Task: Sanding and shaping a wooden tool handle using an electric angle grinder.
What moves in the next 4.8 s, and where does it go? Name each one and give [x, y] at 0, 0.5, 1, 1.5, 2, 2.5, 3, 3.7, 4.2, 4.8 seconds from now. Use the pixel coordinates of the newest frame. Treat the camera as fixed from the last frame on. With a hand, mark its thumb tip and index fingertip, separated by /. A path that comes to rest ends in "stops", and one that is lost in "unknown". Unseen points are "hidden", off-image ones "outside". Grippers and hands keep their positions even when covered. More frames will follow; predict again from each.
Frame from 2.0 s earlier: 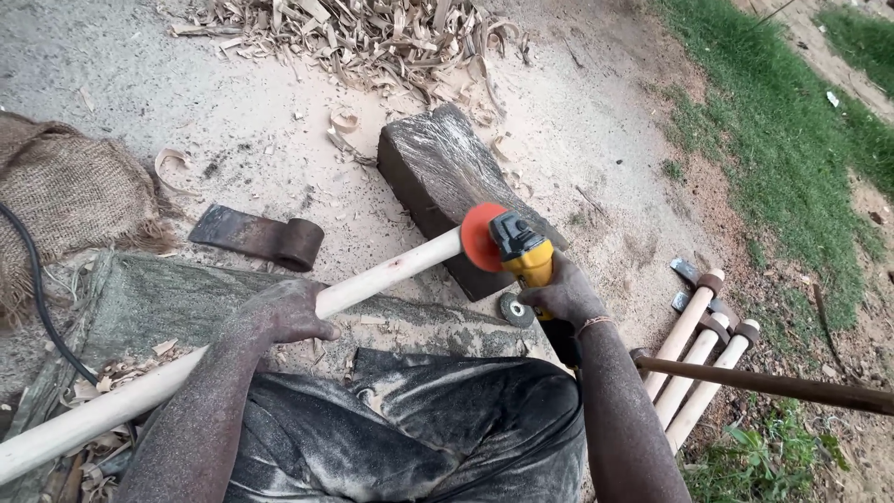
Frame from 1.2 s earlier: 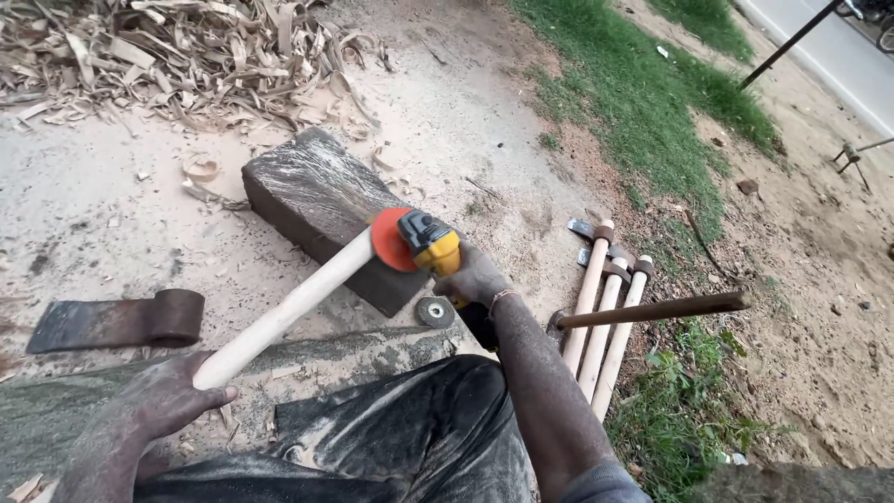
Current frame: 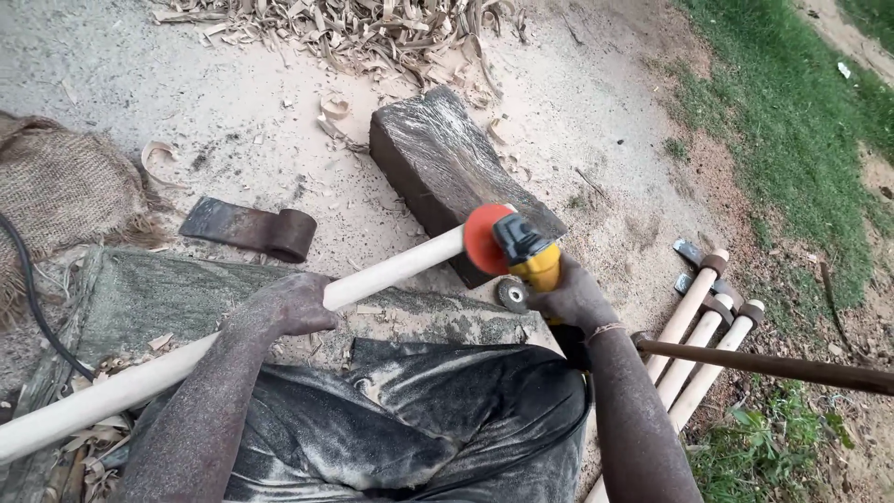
yellow angle grinder with orange disc: [538, 270] [530, 264] [532, 269] [555, 262] [529, 268] [495, 279] [466, 286] [510, 265] [466, 277] [481, 273]
left hand: [332, 329]/[326, 298] [342, 329]/[329, 299] [325, 335]/[326, 297] [322, 309]/[317, 288] [346, 320]/[330, 296] [342, 332]/[328, 291] [337, 337]/[324, 295] [336, 333]/[323, 296] stops
right hand: [527, 305]/[539, 263] [516, 303]/[526, 260] [518, 305]/[528, 263] [539, 298]/[549, 262] [517, 306]/[524, 260] [496, 319]/[497, 269] [475, 326]/[474, 271] [499, 307]/[502, 258] [472, 318]/[473, 269] [485, 315]/[485, 260]

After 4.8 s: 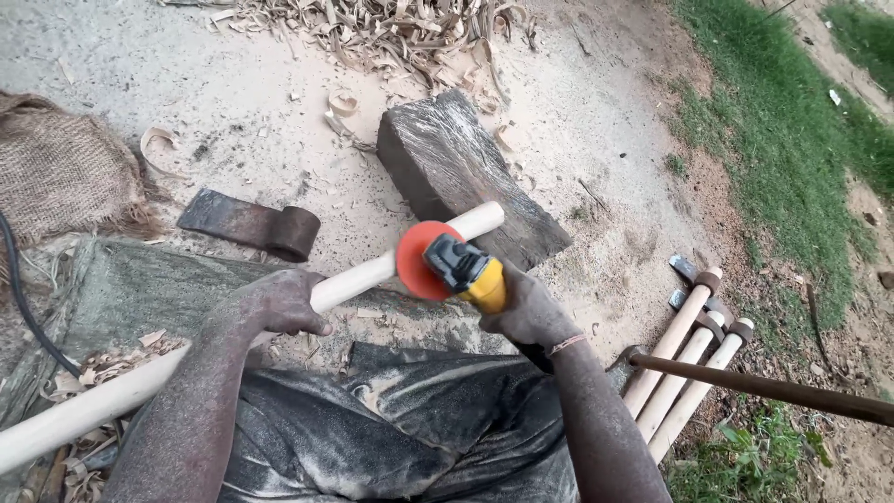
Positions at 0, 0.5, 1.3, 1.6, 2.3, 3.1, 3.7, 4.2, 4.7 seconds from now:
yellow angle grinder with orange disc: [483, 286] [467, 294] [529, 270] [466, 298] [486, 281] [521, 265] [527, 265] [530, 272] [508, 264]
long pale wooden handle: [244, 330] [239, 337] [228, 339] stops
left hand: [327, 337]/[325, 298] [334, 341]/[318, 300] [329, 341]/[320, 302] [333, 334]/[318, 309] [328, 342]/[312, 300] [322, 336]/[308, 307] [320, 330]/[316, 299] stops
right hand: [485, 328]/[487, 274] [479, 330]/[480, 271] [515, 310]/[522, 269] [468, 335]/[468, 286] [485, 323]/[489, 273] [512, 300]/[520, 257] [516, 300]/[524, 258] [515, 302]/[525, 260] [503, 299]/[515, 256]

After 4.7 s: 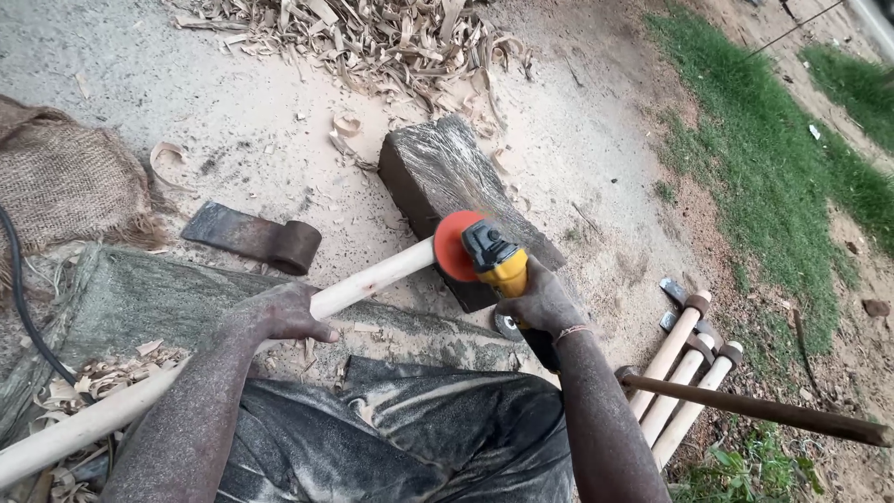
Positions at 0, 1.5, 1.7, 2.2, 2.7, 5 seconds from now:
yellow angle grinder with orange disc: [506, 274] [610, 353] [591, 358] [582, 356] [573, 353] [482, 297]
long pale wooden handle: [230, 344] [316, 291] [319, 290] [329, 294] [328, 291] hidden
left hand: [335, 343]/[316, 313] [391, 296]/[379, 280] [396, 306]/[386, 285] [395, 308]/[394, 283] [414, 305]/[401, 276] unknown
right hand: [501, 308]/[512, 266] [609, 353]/[593, 339] [593, 362]/[573, 344] [584, 359]/[562, 344] [576, 351]/[556, 338] [488, 292]/[476, 283]

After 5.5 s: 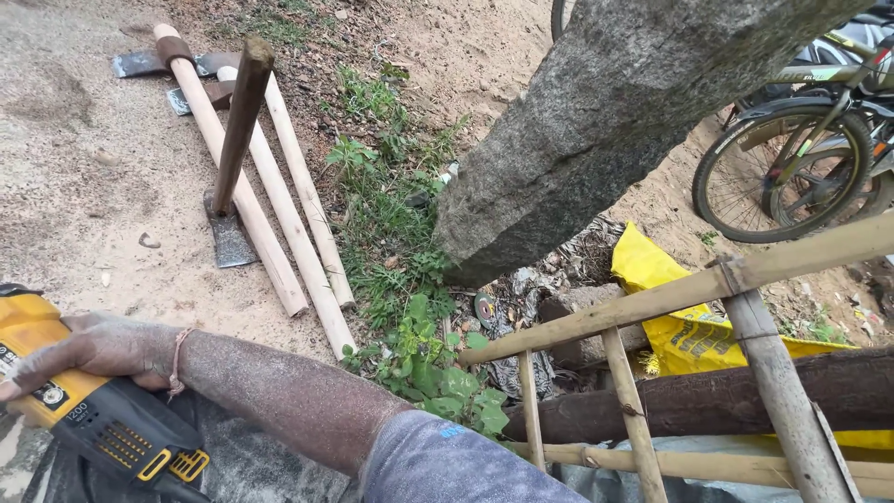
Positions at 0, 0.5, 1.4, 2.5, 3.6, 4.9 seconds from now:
yellow angle grinder with orange disc: [49, 374] [24, 368] [189, 286] [204, 281] [208, 284] [221, 269]
right hand: [24, 375]/[15, 374] [29, 366]/[14, 373] [183, 292]/[165, 294] [197, 285]/[181, 288] [202, 289]/[186, 290] [207, 279]/[201, 274]

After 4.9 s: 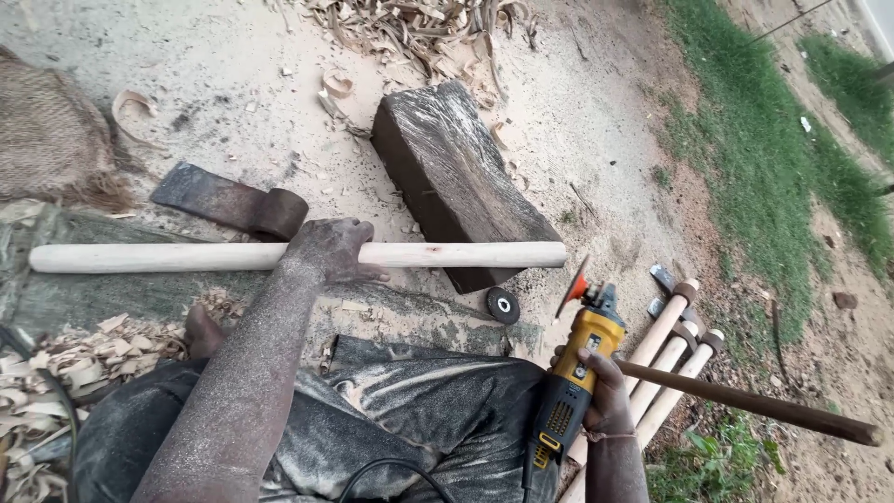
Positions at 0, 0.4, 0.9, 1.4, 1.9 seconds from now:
yellow angle grinder with orange disc: [585, 356] [601, 362] [511, 292] [478, 277] [558, 282]
long pale wooden handle: [298, 256] [299, 260] [308, 259] [308, 269] [380, 222]
left hand: [388, 280]/[362, 245] [349, 285]/[334, 254] [296, 279]/[301, 260] [284, 284]/[294, 269] [382, 318]/[379, 266]
right hand: [581, 353]/[568, 341] [588, 368]/[590, 352] [497, 330]/[522, 290] [474, 322]/[491, 282] [539, 291]/[553, 270]

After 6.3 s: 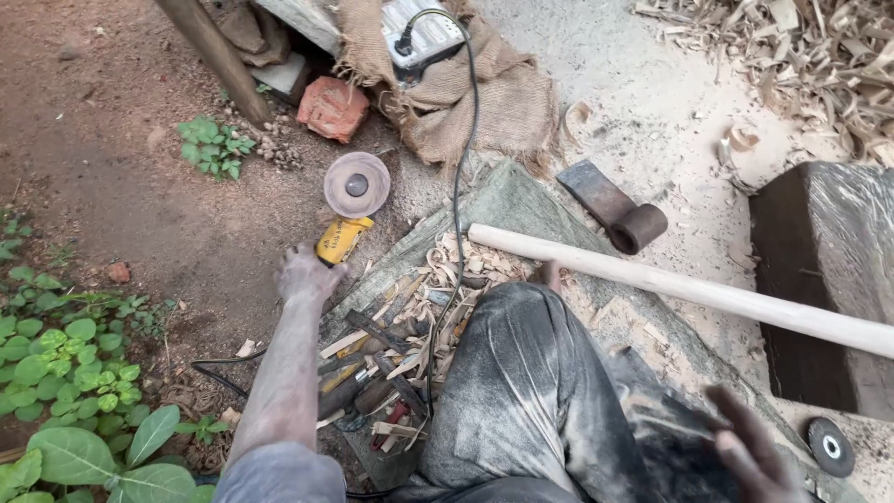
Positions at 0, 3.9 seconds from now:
yellow angle grinder with orange disc: [339, 240] [372, 232]
rusty metal adze head: [612, 205] [644, 175]
left hand: [345, 270]/[303, 247] [632, 141]/[664, 136]

